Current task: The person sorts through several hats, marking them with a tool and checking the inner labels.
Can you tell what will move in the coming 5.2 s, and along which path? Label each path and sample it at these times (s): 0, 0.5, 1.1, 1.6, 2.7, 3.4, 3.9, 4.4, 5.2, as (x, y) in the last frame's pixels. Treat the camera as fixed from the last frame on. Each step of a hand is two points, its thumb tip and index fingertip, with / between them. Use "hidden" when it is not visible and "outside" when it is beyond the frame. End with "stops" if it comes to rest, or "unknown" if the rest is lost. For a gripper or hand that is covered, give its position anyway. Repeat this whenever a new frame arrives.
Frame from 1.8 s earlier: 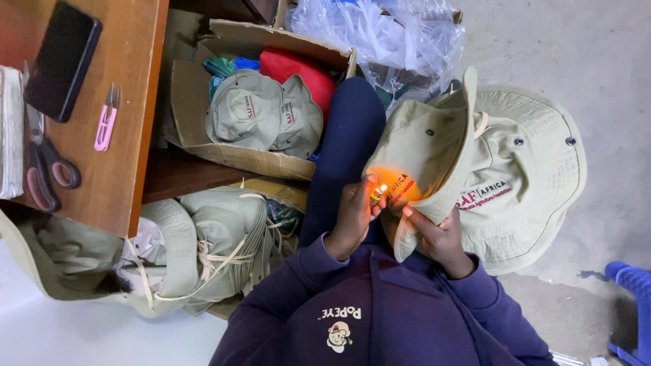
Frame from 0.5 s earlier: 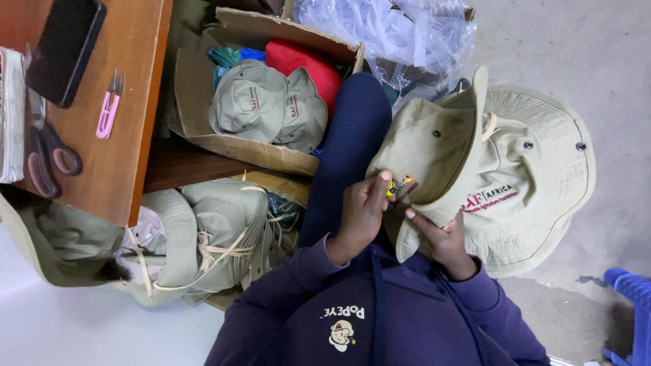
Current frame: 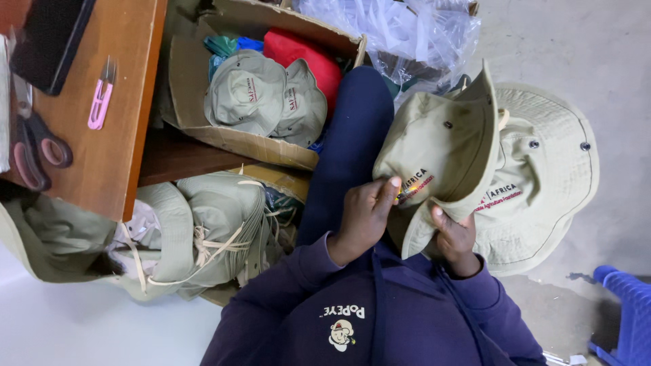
khaki bush hat with logo: (441, 155) (447, 153) (451, 152) (446, 154) (442, 138) (355, 150) (355, 158) (417, 162) (410, 169)
yellow lighter: (397, 195) (392, 197) (391, 195) (395, 202) (180, 121) (99, 148) stops
white embroidery backing paper: hidden hidden hidden hidden hidden (390, 183) (401, 197) (406, 213) (407, 205)
left hand: (398, 178)/(398, 201) (392, 184)/(393, 204) (389, 183)/(388, 205) (395, 187)/(392, 210) (200, 139)/(175, 124) (367, 187)/(368, 181) (378, 229)/(383, 226) (405, 195)/(405, 185) (378, 175)/(384, 187)
right hand: (439, 209)/(450, 179) (450, 209)/(465, 178) (453, 209)/(468, 179) (446, 205)/(462, 171) (451, 235)/(457, 200) (363, 253)/(358, 224) (394, 213)/(421, 169) (420, 192)/(420, 191) (442, 187)/(427, 189)

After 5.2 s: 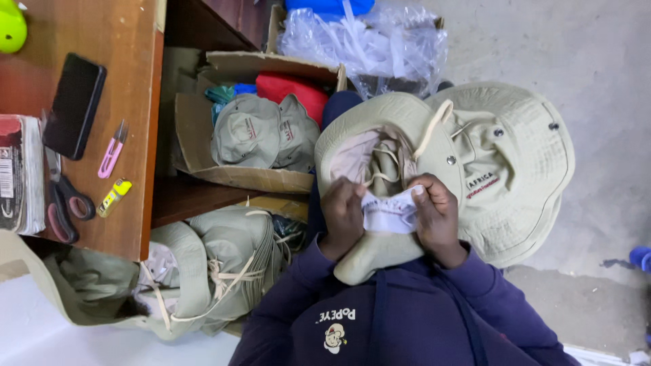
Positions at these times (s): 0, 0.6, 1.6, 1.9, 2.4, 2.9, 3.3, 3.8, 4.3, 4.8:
khaki bush hat with logo: (387, 178) (364, 186) (430, 172) (432, 165) (434, 168) (446, 161) (438, 162) (437, 167) (441, 158) (483, 137)
white embroidery backing paper: (391, 211) (407, 228) (371, 210) (369, 209) (384, 225) (381, 204) (379, 211) (382, 217) (342, 226) (361, 234)
left hand: (358, 188)/(366, 199) (243, 177)/(259, 185) (352, 176)/(356, 178) (364, 195)/(351, 201) (381, 198)/(366, 204) (357, 195)/(361, 194) (380, 198)/(373, 200) (374, 204)/(367, 212) (345, 212)/(355, 208) (376, 208)/(372, 207)
right hand: (419, 190)/(407, 193) (434, 235)/(431, 231) (379, 188)/(376, 194) (373, 185)/(370, 195) (371, 183)/(375, 200) (378, 161)/(381, 176) (369, 185)/(374, 190) (372, 180)/(375, 189) (386, 164)/(381, 168) (443, 164)/(444, 171)

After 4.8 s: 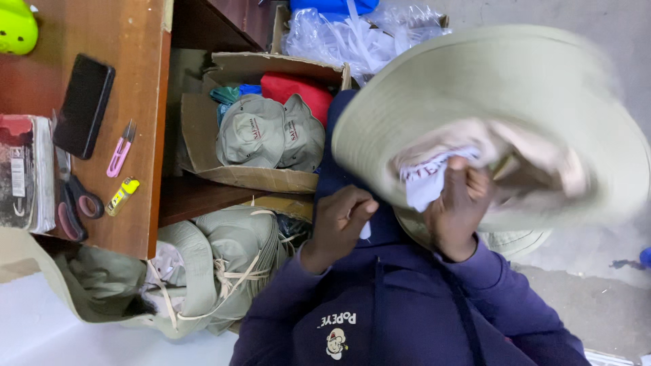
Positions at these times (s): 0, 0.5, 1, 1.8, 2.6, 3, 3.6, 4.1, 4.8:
khaki bush hat with logo: (488, 132) (416, 161) (395, 158) (380, 176) (364, 164) (365, 170) (351, 178) (309, 193) (277, 273)
white embroidery backing paper: (364, 230) (347, 191) (394, 202) (369, 190) (370, 202) (361, 221) (343, 259) (253, 191) hidden
left hand: (379, 204)/(375, 203) (361, 158)/(361, 163) (408, 183)/(397, 189) (410, 225)/(398, 224) (383, 201)/(382, 189) (393, 208)/(385, 207) (363, 247)/(368, 242) (291, 204)/(300, 182) (285, 268)/(284, 271)
right hand: (447, 160)/(448, 167) (384, 196)/(373, 191) (402, 180)/(438, 135) (402, 184)/(405, 179) (388, 186)/(408, 165) (385, 200)/(396, 180) (376, 196)/(389, 180) (365, 220)/(362, 177) (371, 200)/(363, 189)

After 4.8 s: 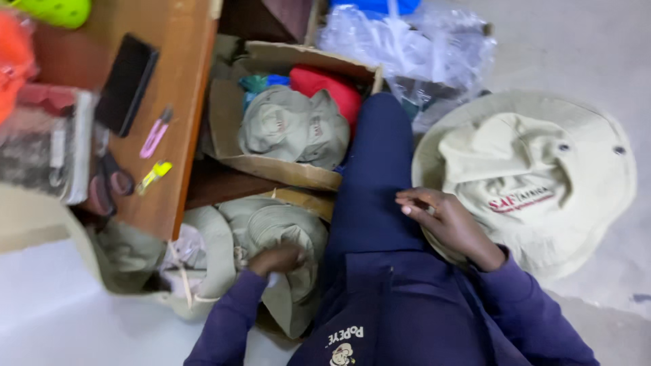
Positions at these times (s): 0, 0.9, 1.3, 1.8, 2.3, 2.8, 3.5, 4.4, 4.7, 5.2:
khaki bush hat with logo: (290, 262) hidden hidden (293, 236) stops
khaki bush hat with logo: (521, 181) (521, 181) (521, 181) (485, 199) (526, 191) (536, 142) (453, 175) (453, 167) (457, 168) (465, 185)
pink thread snips: (156, 134) (156, 134) (156, 134) (156, 134) (156, 134) (156, 134) (156, 134) (156, 134) (173, 112) (294, 149)
left hand: (298, 259)/(297, 262) (362, 83)/(357, 72) (382, 73)/(384, 66) (463, 91)/(456, 97) (479, 167)/(475, 157) (420, 146)/(415, 157) (477, 237)/(482, 182) (297, 141)/(299, 126) (164, 123)/(157, 115) (280, 153)/(298, 148)
right hand: (403, 206)/(395, 194) (442, 297)/(436, 287) (443, 306)/(439, 294) (497, 208)/(490, 208) (606, 216)/(633, 210) (595, 208)/(601, 189) (476, 210)/(477, 190) (458, 208)/(447, 197) (459, 219)/(454, 209) (484, 223)/(482, 201)

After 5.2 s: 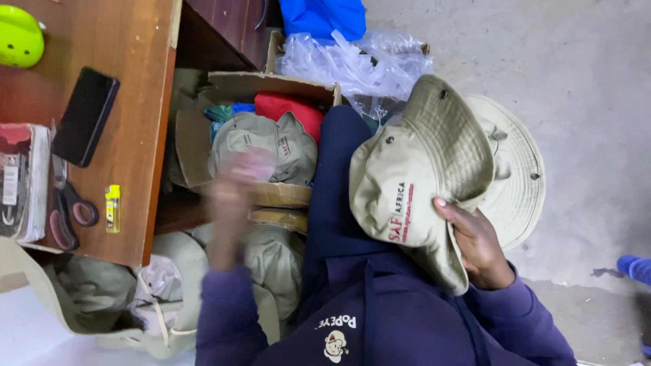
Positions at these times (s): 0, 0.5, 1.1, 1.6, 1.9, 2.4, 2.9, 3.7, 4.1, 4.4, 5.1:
pink thread snips: (254, 165) (400, 219) (386, 207) (385, 212) (383, 212) (386, 210) (385, 208) (387, 209) (394, 211) stops
left hand: (240, 171)/(259, 164) (376, 219)/(394, 203) (374, 209)/(392, 193) (387, 223)/(402, 207) (387, 225)/(401, 206) (386, 223)/(400, 209) (388, 220)/(401, 207) (389, 219)/(395, 211) (395, 222)/(404, 202) stops
right hand: (445, 213)/(440, 194) (439, 205)/(420, 196) (420, 237)/(417, 204) (425, 230)/(422, 202) (425, 231)/(422, 206) (424, 230)/(422, 203) (424, 231)/(421, 206) (426, 229)/(424, 205) (417, 230)/(420, 204) (417, 230)/(420, 202) (413, 227)/(417, 198)

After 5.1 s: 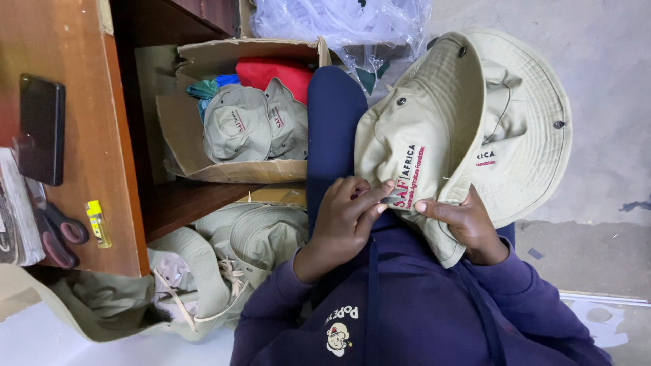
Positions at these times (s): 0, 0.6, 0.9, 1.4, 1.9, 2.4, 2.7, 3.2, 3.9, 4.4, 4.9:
right hand: (407, 208)/(410, 174) (407, 209)/(410, 178) (404, 209)/(408, 178) (405, 208)/(407, 181) (403, 209)/(406, 178) (409, 199)/(412, 172) (413, 196)/(417, 170) (411, 199)/(417, 171) (409, 198)/(415, 173) (408, 202)/(414, 173) (454, 191)/(432, 177)

